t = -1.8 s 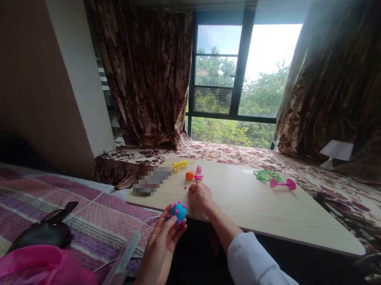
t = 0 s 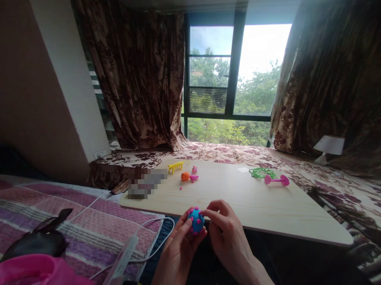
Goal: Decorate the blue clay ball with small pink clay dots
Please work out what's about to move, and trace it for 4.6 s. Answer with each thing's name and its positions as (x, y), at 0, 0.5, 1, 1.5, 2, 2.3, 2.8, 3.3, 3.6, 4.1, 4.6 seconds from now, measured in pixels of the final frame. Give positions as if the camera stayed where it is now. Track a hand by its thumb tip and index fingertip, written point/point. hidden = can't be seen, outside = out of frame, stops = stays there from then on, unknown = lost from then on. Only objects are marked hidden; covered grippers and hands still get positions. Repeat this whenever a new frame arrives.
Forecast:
blue clay ball with pink dots: (196, 221) (197, 222) (193, 223) (169, 217) (164, 219) (176, 218) (191, 219) (192, 220) (188, 218) (163, 209) (182, 172)
small pink clay dot: (181, 189) (181, 189) (181, 189) (181, 189) (181, 189) (181, 189) (181, 189) (181, 189) (181, 189) (180, 189) (191, 174)
small pink clay dot: (193, 182) (193, 182) (193, 182) (193, 182) (192, 183) (198, 192) (199, 211) (196, 212) hidden hidden hidden
left hand: (193, 221)/(192, 209) (196, 224)/(195, 209) (191, 223)/(189, 209) (166, 220)/(167, 210) (161, 218)/(165, 211) (173, 220)/(176, 213) (187, 219)/(188, 209) (189, 220)/(193, 211) (184, 219)/(188, 210) (159, 214)/(162, 208) (181, 172)/(181, 168)
right hand: (215, 223)/(199, 220) (209, 224)/(193, 219) (207, 223)/(190, 217) (193, 180)/(196, 180) (193, 182)/(195, 181) (200, 191)/(200, 194) (203, 216)/(198, 217) (204, 220)/(194, 216) (206, 215)/(193, 206) (179, 186)/(182, 186) (193, 175)/(192, 177)

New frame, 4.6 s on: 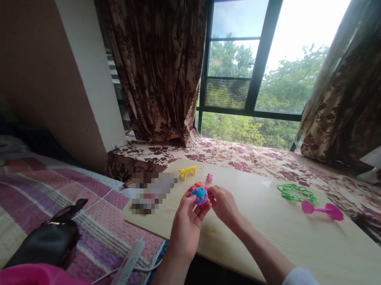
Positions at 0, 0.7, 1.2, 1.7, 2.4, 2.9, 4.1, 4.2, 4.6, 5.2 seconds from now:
blue clay ball with pink dots: (199, 195) (258, 186) (255, 187) (251, 185) (255, 186) (254, 186) (255, 183) (257, 183) stops
small pink clay dot: (208, 189) (264, 183) (259, 186) hidden hidden hidden hidden hidden hidden hidden
left hand: (199, 196)/(198, 187) (258, 182)/(262, 184) (255, 183)/(257, 185) (252, 182)/(252, 183) (255, 191)/(252, 178) (257, 190)/(255, 181) (258, 188)/(255, 178) (260, 190)/(257, 178) (253, 179)/(254, 180) (252, 178)/(256, 178)
right hand: (212, 193)/(210, 196) (268, 185)/(265, 182) (265, 187)/(260, 182) (268, 188)/(258, 178) (265, 187)/(264, 183) (267, 191)/(259, 179) (268, 187)/(265, 175) (266, 186)/(262, 178) (264, 183)/(260, 179) (265, 183)/(260, 178)

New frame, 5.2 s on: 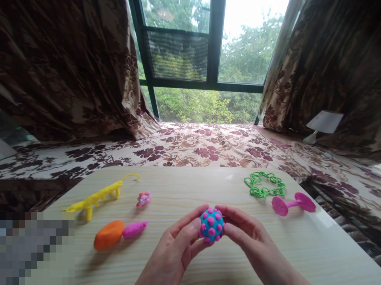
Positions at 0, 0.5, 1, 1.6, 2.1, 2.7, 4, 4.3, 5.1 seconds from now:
blue clay ball with pink dots: (212, 225) (210, 226) (211, 225) (210, 229) (212, 231) (219, 240) (210, 230) (210, 229) (216, 241)
left hand: (200, 217)/(211, 207) (207, 222)/(203, 208) (213, 230)/(208, 212) (215, 238)/(211, 215) (219, 238)/(215, 215) (213, 228)/(220, 217) (218, 239)/(210, 208) (218, 240)/(211, 207) (218, 247)/(222, 220)
right hand: (225, 225)/(217, 209) (228, 233)/(222, 223) (228, 233)/(220, 231) (225, 238)/(220, 232) (228, 235)/(221, 232) (235, 240)/(218, 226) (241, 239)/(220, 230) (242, 239)/(221, 229) (232, 245)/(221, 243)

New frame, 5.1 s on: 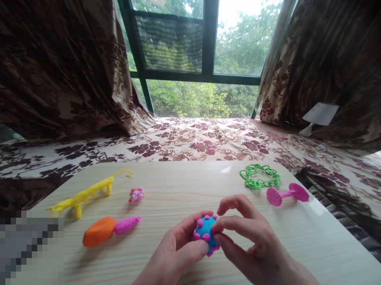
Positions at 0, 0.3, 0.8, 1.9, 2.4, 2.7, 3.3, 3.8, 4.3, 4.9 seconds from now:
blue clay ball with pink dots: (207, 234) (208, 234) (207, 229) (203, 240) (203, 243) (204, 236) (206, 229) (204, 227) (205, 235) (206, 224)
left hand: (209, 240)/(214, 212) (207, 234)/(211, 209) (208, 228)/(211, 210) (204, 221)/(216, 229) (205, 221)/(214, 241) (202, 218)/(215, 233) (202, 219)/(207, 218) (204, 220)/(207, 217) (203, 221)/(211, 224) (199, 217)/(208, 214)
right hand: (223, 238)/(211, 236) (225, 231)/(215, 226) (223, 236)/(215, 233) (224, 241)/(209, 233) (219, 240)/(210, 242) (225, 236)/(213, 234) (218, 238)/(214, 233) (223, 231)/(212, 229) (221, 236)/(211, 234) (232, 230)/(212, 215)

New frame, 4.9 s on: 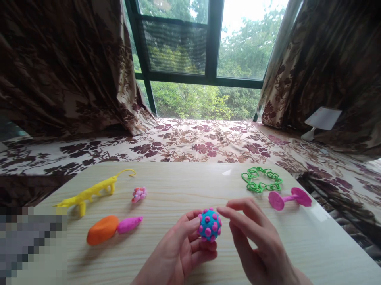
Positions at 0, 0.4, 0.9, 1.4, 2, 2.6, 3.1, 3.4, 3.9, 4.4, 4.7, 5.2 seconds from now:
blue clay ball with pink dots: (209, 225) (206, 220) (208, 224) (208, 226) (209, 230) (208, 243) (210, 238) (210, 230) (212, 230) (211, 230) (211, 235) (209, 247)
left hand: (203, 218)/(210, 215) (200, 215)/(211, 213) (208, 225)/(209, 212) (209, 226)/(210, 215) (211, 227)/(213, 219) (204, 219)/(212, 245) (203, 219)/(211, 241) (204, 219)/(216, 223) (212, 228)/(212, 216) (213, 229)/(213, 219) (206, 220)/(217, 225) (209, 225)/(214, 243)
right hand: (236, 231)/(216, 216) (231, 223)/(219, 213) (223, 234)/(215, 225) (224, 231)/(216, 228) (224, 232)/(215, 232) (225, 243)/(214, 240) (229, 237)/(220, 233) (228, 235)/(219, 234) (226, 236)/(219, 226) (229, 230)/(220, 228) (231, 237)/(220, 228) (225, 244)/(216, 243)

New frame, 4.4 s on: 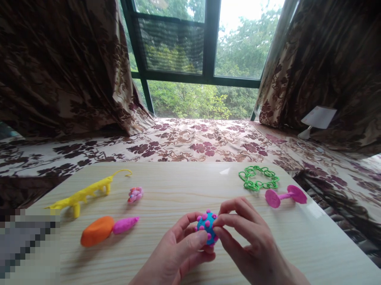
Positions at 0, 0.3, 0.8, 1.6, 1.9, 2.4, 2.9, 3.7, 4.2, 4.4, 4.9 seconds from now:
blue clay ball with pink dots: (207, 230) (207, 234) (205, 246) (206, 230) (203, 226) (204, 226) (203, 229) (205, 238) (207, 241) (205, 249) (205, 242)
left hand: (209, 228)/(209, 218) (202, 219)/(213, 224) (205, 225)/(210, 242) (204, 225)/(209, 216) (209, 230)/(202, 212) (210, 236)/(201, 213) (210, 240)/(209, 217) (207, 235)/(207, 214) (203, 232)/(210, 218) (200, 228)/(212, 223) (196, 221)/(211, 222)
right hand: (225, 229)/(215, 227) (227, 235)/(215, 227) (220, 243)/(212, 242) (219, 238)/(216, 233) (224, 230)/(217, 224) (222, 233)/(214, 230) (220, 231)/(213, 229) (222, 238)/(209, 235) (225, 237)/(212, 231) (221, 244)/(209, 239) (225, 240)/(215, 232)

